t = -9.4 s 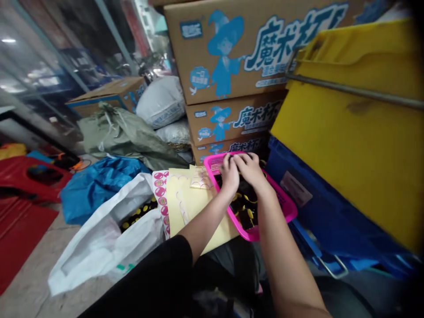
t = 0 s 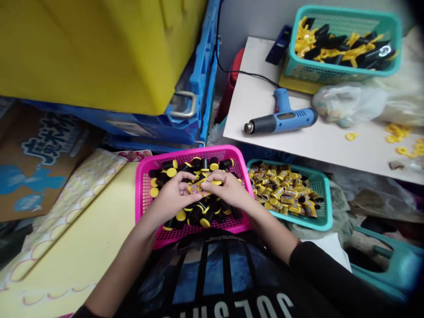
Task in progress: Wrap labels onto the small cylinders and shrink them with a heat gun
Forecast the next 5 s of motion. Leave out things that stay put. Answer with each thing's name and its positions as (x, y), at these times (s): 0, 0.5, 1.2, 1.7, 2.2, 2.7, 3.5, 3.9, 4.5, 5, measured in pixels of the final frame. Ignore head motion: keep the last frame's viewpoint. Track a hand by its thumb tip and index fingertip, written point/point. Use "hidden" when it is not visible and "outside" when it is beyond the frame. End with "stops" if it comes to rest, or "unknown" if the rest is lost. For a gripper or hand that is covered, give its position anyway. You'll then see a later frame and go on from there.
black cylinder with yellow cap: (216, 185) (200, 184) (196, 187) (185, 192) (217, 184) (243, 171) (240, 175) (241, 173) (237, 175) (208, 178)
yellow printed label sleeve: (197, 187) (180, 184) (179, 192) (173, 175) (169, 186) hidden hidden hidden hidden hidden
yellow printed label sleeve: hidden hidden hidden hidden hidden hidden hidden hidden (202, 173) (189, 179)
left hand: (204, 195)/(195, 181) (183, 191)/(181, 174) (176, 189)/(177, 178) (173, 178)/(177, 176) (171, 185)/(173, 189) (213, 170)/(219, 161) (212, 172)/(210, 174) (216, 175)/(210, 170) (203, 174)/(197, 178) (182, 184)/(180, 182)
right hand: (202, 183)/(205, 187) (183, 181)/(192, 189) (181, 191)/(190, 193) (181, 205)/(190, 170) (213, 187)/(211, 174) (242, 172)/(238, 166) (236, 169)/(232, 170) (235, 167)/(231, 168) (227, 170)/(223, 172) (196, 176)/(197, 180)

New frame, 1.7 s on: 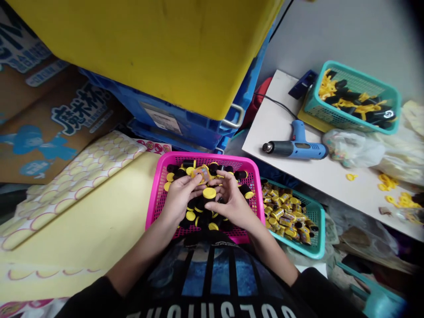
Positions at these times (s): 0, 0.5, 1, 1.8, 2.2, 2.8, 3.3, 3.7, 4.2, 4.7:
black cylinder with yellow cap: (210, 193) (236, 192) (261, 186) (258, 188) (258, 186) (256, 188) (228, 185) (229, 190) (226, 187) (228, 184)
yellow printed label sleeve: (201, 175) (192, 184) hidden hidden hidden hidden hidden hidden hidden hidden
yellow printed label sleeve: hidden hidden hidden hidden hidden (223, 179) (210, 182) (208, 188) (210, 182) (212, 184)
left hand: (204, 177)/(202, 177) (196, 184)/(193, 188) (229, 178)/(235, 171) (227, 180)/(223, 181) (228, 184)/(223, 177) (225, 180)/(217, 182) (205, 185)/(200, 182) (206, 188)/(205, 179) (201, 190)/(208, 189) (209, 183)/(207, 171)
right hand: (206, 204)/(216, 173) (233, 195)/(231, 181) (260, 187)/(257, 179) (255, 182)/(250, 182) (254, 180)/(250, 181) (250, 181)/(243, 182) (218, 180)/(217, 185) (217, 192)/(211, 189) (214, 184)/(212, 188) (215, 179)/(219, 186)

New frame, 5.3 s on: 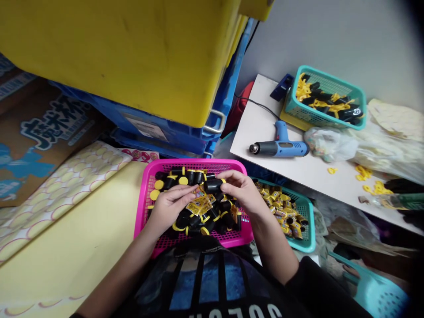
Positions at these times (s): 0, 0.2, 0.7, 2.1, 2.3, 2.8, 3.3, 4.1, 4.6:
black cylinder with yellow cap: (215, 185) (213, 191) (201, 197) hidden hidden hidden hidden hidden hidden
yellow printed label sleeve: (200, 189) (200, 192) (195, 197) hidden hidden hidden hidden hidden hidden
left hand: (194, 194)/(197, 186) (196, 195)/(199, 188) (206, 202)/(205, 189) (243, 208)/(244, 208) (254, 211)/(246, 215) unknown
right hand: (221, 186)/(219, 178) (218, 194)/(216, 185) (209, 201)/(205, 188) (321, 199)/(292, 190) (285, 192)/(269, 182) (275, 181)/(255, 176) (215, 181)/(213, 183) (218, 188)/(214, 178) (205, 193)/(210, 193)

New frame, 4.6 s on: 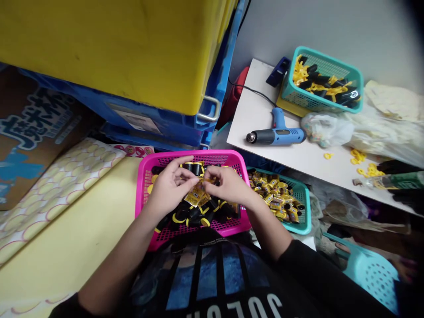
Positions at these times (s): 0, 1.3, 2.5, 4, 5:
yellow printed label sleeve: (201, 181) (175, 176) (185, 188) (200, 200) (206, 196)
black cylinder with yellow cap: hidden (207, 169) (192, 187) (201, 200) (207, 196)
left hand: (198, 178)/(190, 160) (173, 177)/(172, 172) (197, 193)/(195, 181) (208, 204)/(209, 192) (196, 192)/(196, 189)
right hand: (203, 185)/(208, 185) (211, 175)/(210, 163) (202, 181)/(190, 180) (211, 196)/(198, 183) (211, 205)/(214, 188)

